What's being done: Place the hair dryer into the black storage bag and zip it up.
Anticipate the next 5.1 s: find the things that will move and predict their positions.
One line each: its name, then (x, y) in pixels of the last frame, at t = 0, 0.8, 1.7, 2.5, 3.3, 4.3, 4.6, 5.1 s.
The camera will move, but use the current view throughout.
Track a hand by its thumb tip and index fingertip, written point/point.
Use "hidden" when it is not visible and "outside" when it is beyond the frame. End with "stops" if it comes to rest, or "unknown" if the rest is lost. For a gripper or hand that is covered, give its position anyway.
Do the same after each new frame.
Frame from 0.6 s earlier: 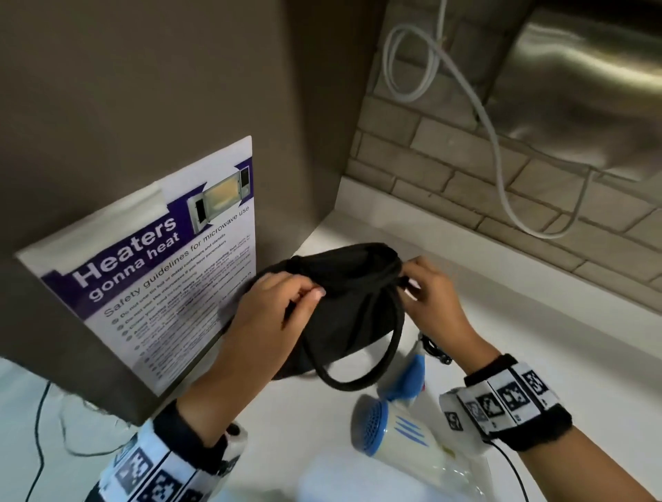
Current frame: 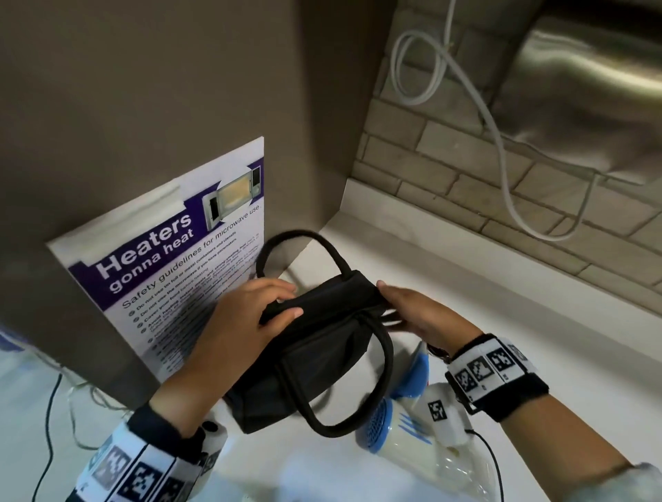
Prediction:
black zippered bag with handles: (310, 347) (338, 338) (370, 293) (363, 322) (368, 305) (368, 305) (368, 305) (347, 331)
white and blue hair dryer: (412, 435) (412, 435) (412, 435) (412, 435) (432, 448) (435, 343) (419, 330) (402, 243)
left hand: (299, 312)/(298, 300) (319, 328)/(329, 327) (330, 263)/(333, 272) (341, 279)/(341, 268) (393, 497)/(424, 431) (441, 389)/(449, 316) (417, 376)/(439, 301) (343, 292)/(330, 262)
right hand: (377, 283)/(364, 299) (402, 266)/(384, 259) (317, 342)/(312, 352) (398, 353)/(387, 349) (445, 361)/(446, 339) (473, 280)/(469, 263) (449, 270)/(460, 261) (467, 183)/(498, 183)

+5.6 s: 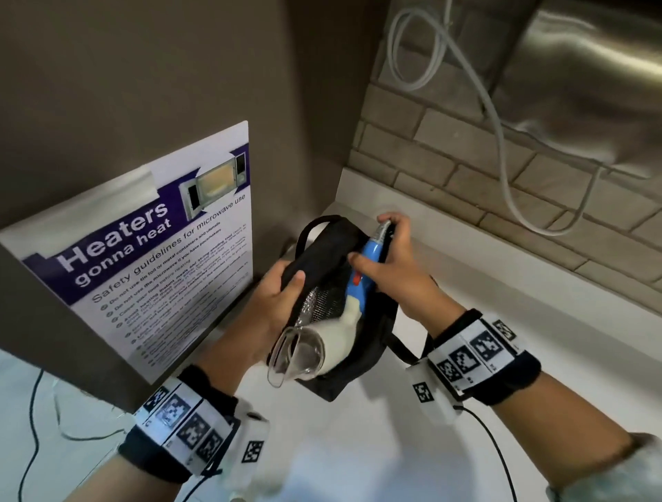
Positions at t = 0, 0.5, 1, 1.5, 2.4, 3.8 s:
black zippered bag with handles: (329, 295) (332, 304) (332, 316) (332, 311) (338, 311) (340, 316)
white and blue hair dryer: (336, 331) (333, 336) (328, 327) (320, 327) hidden hidden
left hand: (302, 268)/(309, 269) (308, 272)/(317, 271) (305, 271)/(314, 270) (305, 272)/(310, 265) (323, 303)/(318, 282) (303, 313)/(295, 336)
right hand: (349, 254)/(377, 222) (334, 276)/(347, 269) (338, 293)/(342, 290) (347, 312)/(369, 320) (342, 294)/(354, 305) (312, 316)/(314, 313)

